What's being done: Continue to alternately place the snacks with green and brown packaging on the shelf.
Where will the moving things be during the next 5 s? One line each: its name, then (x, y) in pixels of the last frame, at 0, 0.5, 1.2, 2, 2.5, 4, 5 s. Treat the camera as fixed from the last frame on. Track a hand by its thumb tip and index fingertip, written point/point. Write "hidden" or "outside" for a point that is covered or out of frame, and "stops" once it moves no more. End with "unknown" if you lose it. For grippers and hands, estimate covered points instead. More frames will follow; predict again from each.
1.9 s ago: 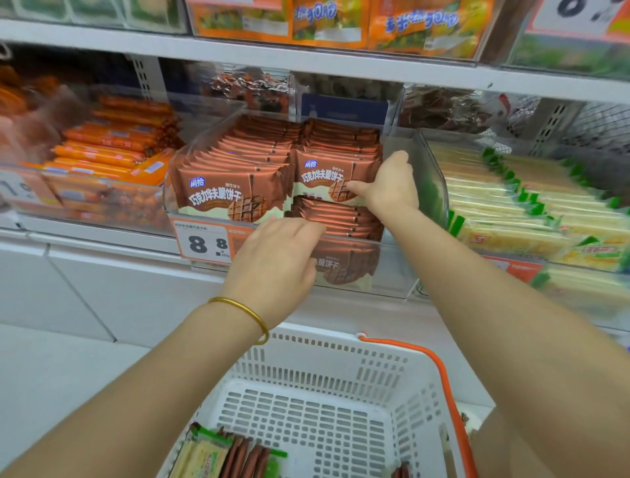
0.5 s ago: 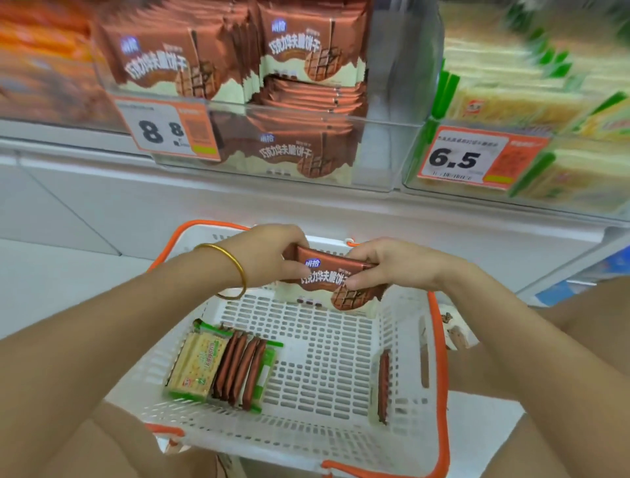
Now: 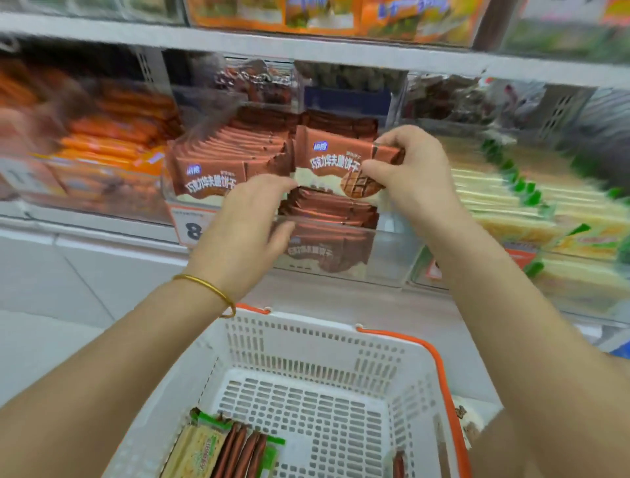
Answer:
brown chocolate waffle packet: (343, 166) (325, 169) (334, 179) (334, 179) hidden hidden hidden
brown chocolate waffle packet: (397, 464) (397, 464) outside (346, 388) (346, 168) hidden (337, 178)
green and yellow cracker packet: (200, 453) (200, 453) (200, 453) (200, 453) (200, 453) (185, 472) (472, 324)
left hand: (287, 222)/(292, 183) (289, 255)/(302, 214) (311, 381)/(309, 371) (321, 356)/(319, 328) (293, 216)/(292, 180) (167, 391)/(173, 369) (457, 319)/(456, 302)
right hand: (361, 159)/(372, 146) (339, 167)/(366, 145) (393, 460)/(371, 459) (338, 364)/(344, 382) (363, 175)/(370, 149) (191, 463)/(205, 415) (467, 308)/(472, 278)

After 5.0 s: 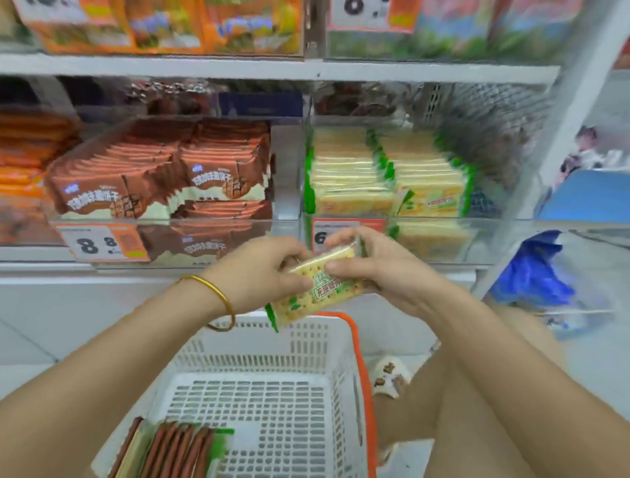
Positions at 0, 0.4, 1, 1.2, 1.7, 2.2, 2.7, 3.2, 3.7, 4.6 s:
green and yellow cracker packet: (317, 284) (468, 166) (440, 199) (439, 197) (428, 203) (428, 203) (428, 203) (428, 203) hidden hidden
green and yellow cracker packet: (138, 448) (138, 448) (138, 448) (138, 448) (138, 448) (125, 465) (139, 433) (273, 333) (472, 191) (466, 205)
left hand: (315, 283)/(315, 269) (408, 161)/(410, 121) (403, 181)/(401, 183) (404, 187)/(402, 180) (217, 331)/(223, 322) (74, 434)/(93, 418) (101, 405)/(113, 388) (259, 326)/(263, 317) (441, 174)/(451, 155) (368, 234)/(375, 225)
right hand: (322, 273)/(325, 248) (470, 164)/(494, 141) (438, 199)/(455, 179) (438, 204)/(467, 173) (251, 332)/(249, 318) (153, 432)/(135, 426) (147, 410)/(163, 406) (296, 310)/(300, 314) (486, 186)/(507, 163) (407, 222)/(414, 208)

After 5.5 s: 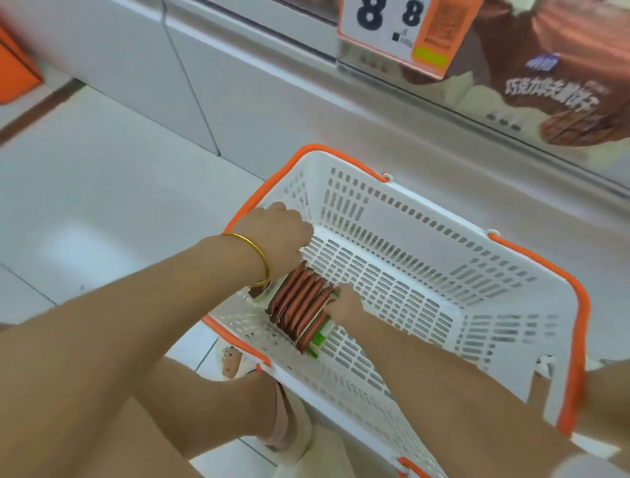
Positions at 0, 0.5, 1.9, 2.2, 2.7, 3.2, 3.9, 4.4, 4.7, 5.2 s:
brown chocolate waffle packet: (313, 315) (369, 271) outside outside outside outside outside hidden hidden hidden
brown chocolate waffle packet: hidden hidden (322, 308) (322, 308) (303, 311) (312, 317) outside outside outside outside
left hand: (302, 240)/(307, 234) (361, 298)/(353, 251) (449, 124)/(488, 87) (327, 247)/(340, 223) (287, 264)/(291, 245) (294, 261)/(298, 243) (592, 110)/(629, 74) (542, 114)/(590, 27) (505, 114)/(595, 14) (513, 118)/(595, 18)
right hand: (329, 304)/(326, 303) (388, 268)/(396, 266) outside (357, 273)/(352, 259) (317, 299)/(322, 282) (333, 299)/(337, 295) outside outside outside outside

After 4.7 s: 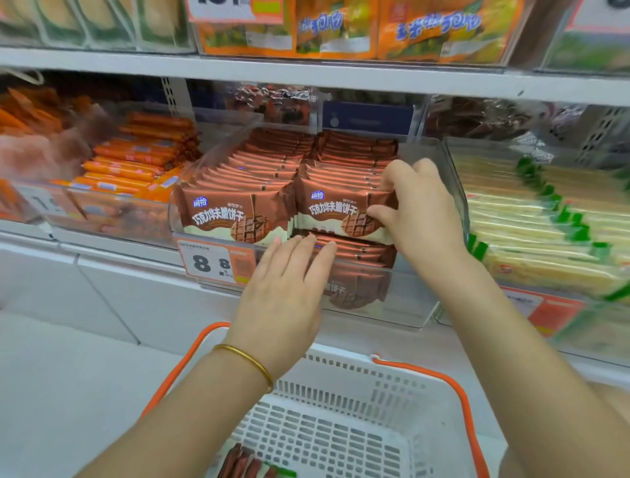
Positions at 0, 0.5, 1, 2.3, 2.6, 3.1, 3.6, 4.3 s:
brown chocolate waffle packet: (342, 210) (344, 211) (341, 212) hidden hidden (326, 220) hidden hidden
brown chocolate waffle packet: hidden hidden hidden outside outside (228, 437) (355, 246) (342, 217)
left hand: (302, 303)/(320, 248) (307, 304)/(322, 249) (305, 306)/(322, 250) outside/(154, 439) outside/(132, 474) (204, 431)/(208, 396) (287, 237)/(284, 199) (294, 271)/(326, 228)
right hand: (373, 198)/(387, 181) (385, 198)/(388, 187) (376, 201)/(398, 175) (223, 463)/(204, 443) (232, 462)/(222, 463) (240, 420)/(243, 428) (384, 252)/(391, 229) (360, 225)/(393, 186)

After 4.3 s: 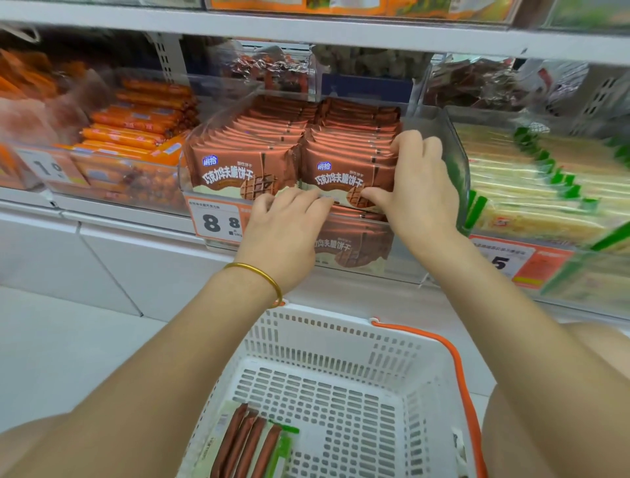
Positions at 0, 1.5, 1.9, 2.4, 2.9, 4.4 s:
brown chocolate waffle packet: (226, 440) (226, 440) (226, 440) (221, 477) (255, 401) (352, 183)
left hand: (302, 228)/(333, 188) (265, 254)/(285, 228) (158, 449)/(185, 411) (145, 449)/(171, 423) (202, 385)/(207, 349) (255, 311)/(270, 276)
right hand: (365, 186)/(398, 146) (309, 223)/(312, 209) (247, 430)/(228, 419) (237, 465)/(232, 459) (258, 393)/(256, 391) (302, 250)/(303, 238)

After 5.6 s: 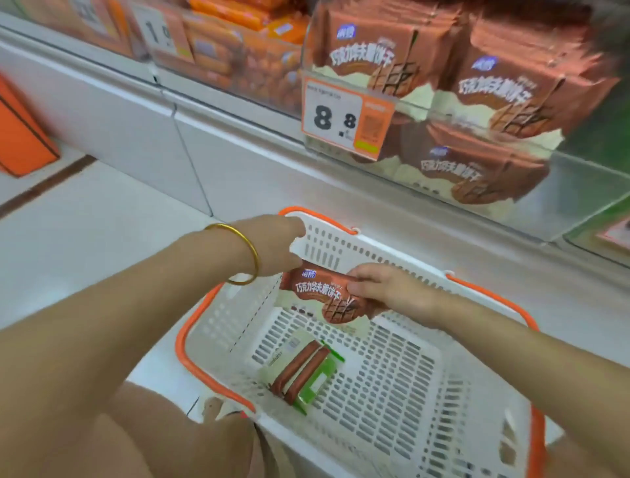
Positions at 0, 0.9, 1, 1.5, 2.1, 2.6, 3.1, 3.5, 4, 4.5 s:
brown chocolate waffle packet: (326, 299) (502, 97) (503, 95) (523, 89) hidden hidden hidden hidden hidden hidden
brown chocolate waffle packet: (292, 366) (292, 366) (292, 366) (292, 366) (292, 366) (296, 379) (347, 325) (528, 150) (515, 93) (523, 95)
left hand: (302, 255)/(306, 228) (441, 141)/(481, 83) (440, 142)/(482, 87) (402, 172)/(430, 136) (268, 326)/(281, 305) (262, 313)/(267, 299) (314, 289)/(321, 262) (496, 78)/(499, 41) (467, 106)/(464, 95) (398, 205)/(398, 193)
right hand: (344, 288)/(341, 291) (516, 95)/(575, 52) (514, 97)/(580, 47) (548, 102)/(606, 64) (320, 365)/(303, 335) (314, 366)/(308, 355) (349, 332)/(348, 327) (521, 171)/(538, 150) (519, 96)/(553, 50) (393, 257)/(396, 238)

